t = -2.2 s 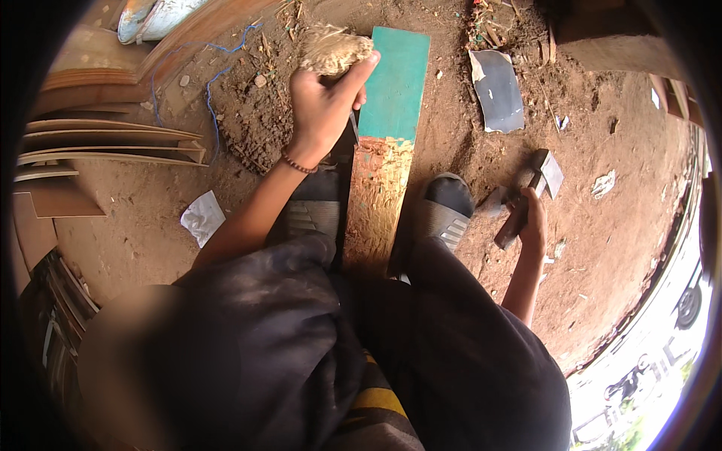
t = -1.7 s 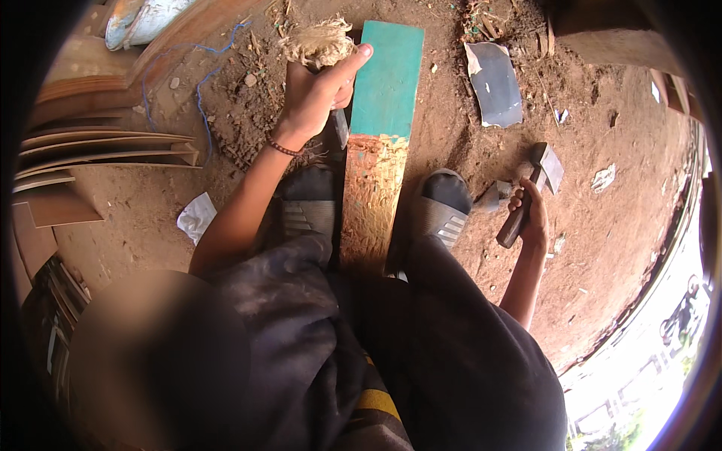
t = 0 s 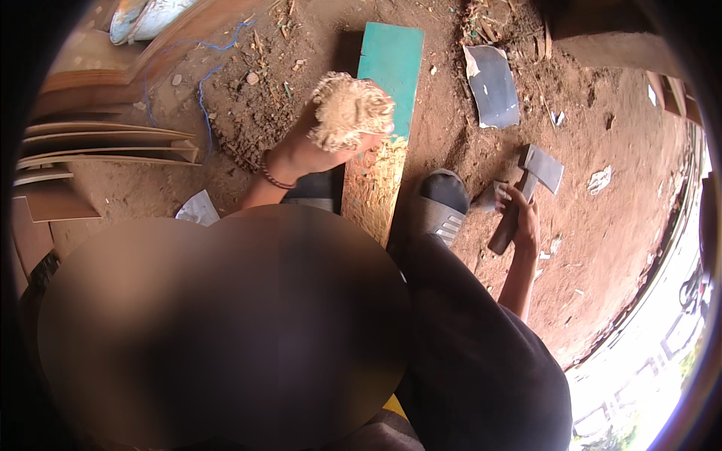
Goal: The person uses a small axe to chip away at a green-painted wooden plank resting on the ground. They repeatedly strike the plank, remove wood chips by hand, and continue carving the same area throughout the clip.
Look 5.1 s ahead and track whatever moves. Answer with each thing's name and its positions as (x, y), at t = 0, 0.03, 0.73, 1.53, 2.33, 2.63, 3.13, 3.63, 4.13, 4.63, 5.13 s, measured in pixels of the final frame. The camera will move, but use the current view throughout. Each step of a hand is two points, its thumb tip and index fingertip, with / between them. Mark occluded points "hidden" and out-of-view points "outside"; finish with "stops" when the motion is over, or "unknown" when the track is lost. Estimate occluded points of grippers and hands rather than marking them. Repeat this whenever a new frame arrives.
chisel with frayed wooden handle: (352, 117) (352, 117) (373, 103) (378, 113) (377, 101) (367, 74) (335, 92) (348, 129) (344, 142) (313, 114) (337, 134)
small axe: (527, 192) (527, 193) (503, 106) (449, 120) (468, 134) (510, 180) (515, 227) (506, 232) stops
left hand: (380, 137)/(384, 114) (381, 135)/(384, 110) (401, 124)/(401, 92) (404, 135)/(400, 93) (406, 123)/(406, 92) (396, 85)/(389, 81) (348, 103)/(343, 92) (363, 146)/(350, 127) (348, 145)/(346, 128) (330, 115)/(320, 105) (348, 145)/(332, 136)
right hand: (511, 188)/(508, 191) (507, 193)/(506, 196) (458, 174)/(486, 137) (428, 167)/(453, 145) (442, 161)/(455, 159) (493, 189)/(498, 196) (501, 225)/(498, 234) (498, 228)/(492, 233) (496, 228)/(491, 234) (495, 226)/(488, 229) (494, 227)/(486, 228)

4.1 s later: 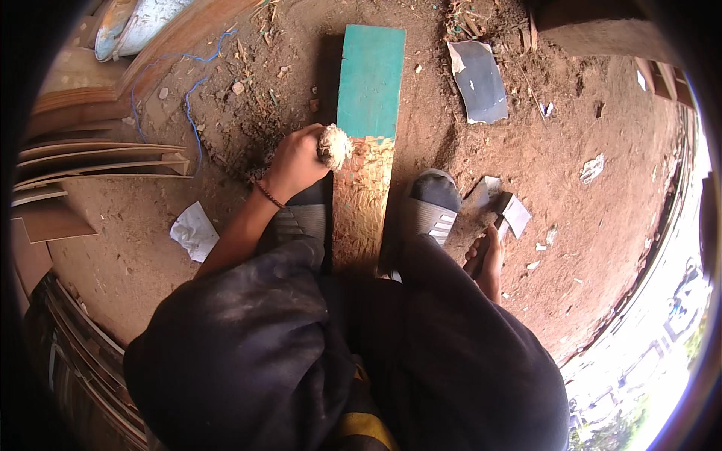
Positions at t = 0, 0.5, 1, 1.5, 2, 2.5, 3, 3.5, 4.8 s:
chisel with frayed wooden handle: (333, 150) (300, 124) (325, 143) (284, 118) (391, 82) (384, 77) (388, 76) (399, 70) (400, 66)
small axe: (501, 230) (500, 229) (499, 229) (498, 230) (501, 231) (503, 232) (523, 164) (637, 31) (485, 21)
left hand: (337, 153)/(334, 136) (316, 124)/(306, 114) (336, 153)/(321, 145) (307, 119)/(296, 110) (434, 72)/(404, 92) (416, 41)/(387, 61) (420, 38)/(397, 58) (425, 48)/(409, 68) (430, 39)/(408, 58)
right hand: (491, 227)/(486, 233) (489, 225)/(482, 228) (489, 225)/(481, 227) (489, 226)/(482, 226) (490, 226)/(486, 232) (494, 225)/(489, 233) (507, 164)/(508, 174) unknown

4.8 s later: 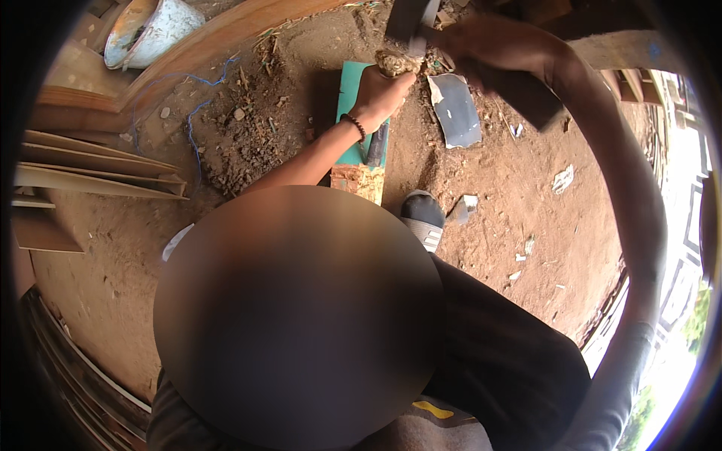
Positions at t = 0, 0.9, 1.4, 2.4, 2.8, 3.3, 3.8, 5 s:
chisel with frayed wooden handle: (388, 99) (390, 105) (388, 106) (386, 111) (388, 114) (389, 118) (374, 98) (371, 102)
small axe: (463, 59) (519, 23) (507, 25) (526, 17) (463, 48) (445, 63) (488, 53) (431, 60)
left hand: (414, 74)/(396, 91) (413, 79)/(396, 92) (413, 80)/(396, 89) (415, 85)/(397, 93) (413, 92)/(397, 97) (418, 95)/(400, 98) (399, 75)/(383, 91) (395, 76)/(382, 96)
right hand: (428, 23)/(439, 35) outside outside/(438, 5) outside (437, 25)/(441, 37) (425, 56)/(433, 70) (452, 19)/(455, 36) (412, 36)/(428, 52)

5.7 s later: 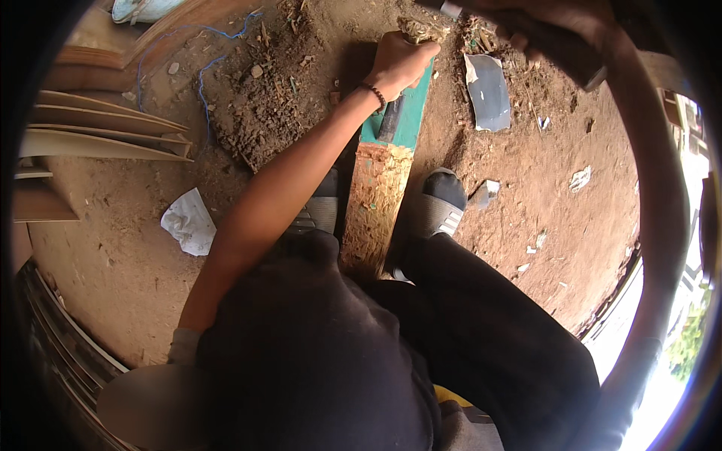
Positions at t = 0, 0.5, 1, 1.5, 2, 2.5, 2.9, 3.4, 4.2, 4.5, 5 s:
chisel with frayed wooden handle: (404, 74) (402, 77) (401, 81) (402, 81) (398, 79) (398, 81) (393, 91) (384, 72) (395, 84) (381, 75) (383, 79)
small axe: (513, 25) (493, 31) (479, 39) (518, 37) (562, 23) (555, 22) (503, 21) (521, 38) (605, 95) (493, 41) (464, 74)
left hand: (434, 50)/(416, 65) (433, 51)/(415, 64) (432, 51)/(415, 64) (431, 52)/(413, 64) (428, 52)/(411, 62) (428, 56)/(414, 59) (424, 64)/(410, 72) (420, 50)/(398, 63) (432, 71)/(413, 77) (413, 54)/(404, 64) (419, 55)/(405, 64)
right hand: outside/(483, 12) (460, 6)/(472, 31) (457, 11)/(469, 35) outside/(471, 7) outside outside outside/(472, 12) (513, 16)/(507, 27) outside (472, 45)/(462, 51) (445, 100)/(462, 95)

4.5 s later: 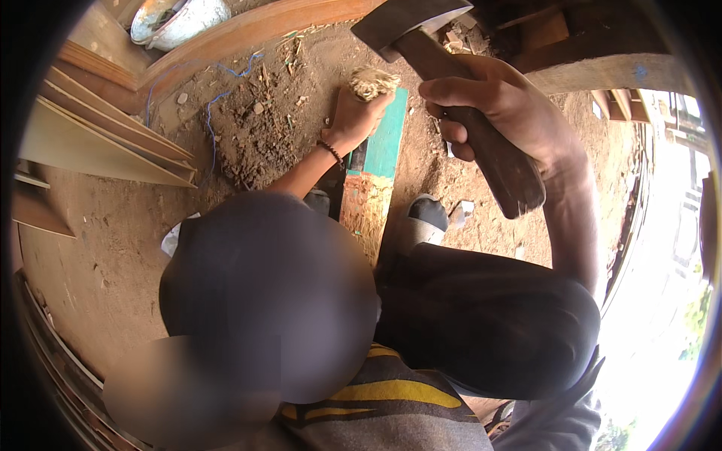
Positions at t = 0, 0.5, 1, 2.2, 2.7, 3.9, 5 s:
small axe: (444, 81) (430, 108) (468, 98) (492, 91) (520, 98) (433, 115) (441, 129)
left hand: (392, 94)/(384, 103) (396, 94)/(385, 102) (396, 100)/(393, 106) (393, 104)/(389, 110) (390, 102)/(387, 108) (383, 81)/(369, 93) (377, 90)/(369, 107)
right hand: (429, 87)/(424, 91) (416, 129)/(430, 125) (437, 78)/(448, 82) (462, 56)/(478, 55) (510, 34)/(498, 54) (417, 118)/(421, 121) (426, 131)/(428, 130)

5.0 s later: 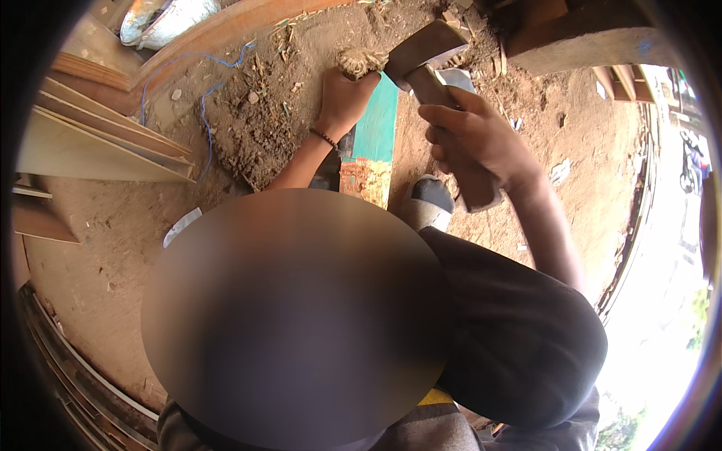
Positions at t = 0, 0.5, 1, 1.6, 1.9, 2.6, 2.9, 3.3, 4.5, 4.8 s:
chisel with frayed wooden handle: (353, 95) (356, 94) (354, 93) (353, 94) (351, 96) (352, 98) (351, 99) (349, 99) (342, 145) (351, 110)
small axe: (441, 104) (491, 12) (540, 10) outside (418, 46) (446, 19) outside (426, 57) (482, 198) (482, 198)
left hand: (373, 71)/(365, 88) (376, 74)/(367, 87) (376, 73)/(363, 90) (371, 74)/(359, 89) (370, 73)/(359, 88) (371, 75)/(357, 90) (371, 76)/(358, 90) (371, 76)/(355, 88) (353, 152)/(347, 148) (363, 114)/(358, 112)
right hand: (425, 106)/(428, 106) outside/(427, 3) outside outside (406, 33)/(414, 52) outside/(417, 6) outside (410, 50)/(418, 67) (373, 169)/(383, 158) (381, 136)/(389, 127)

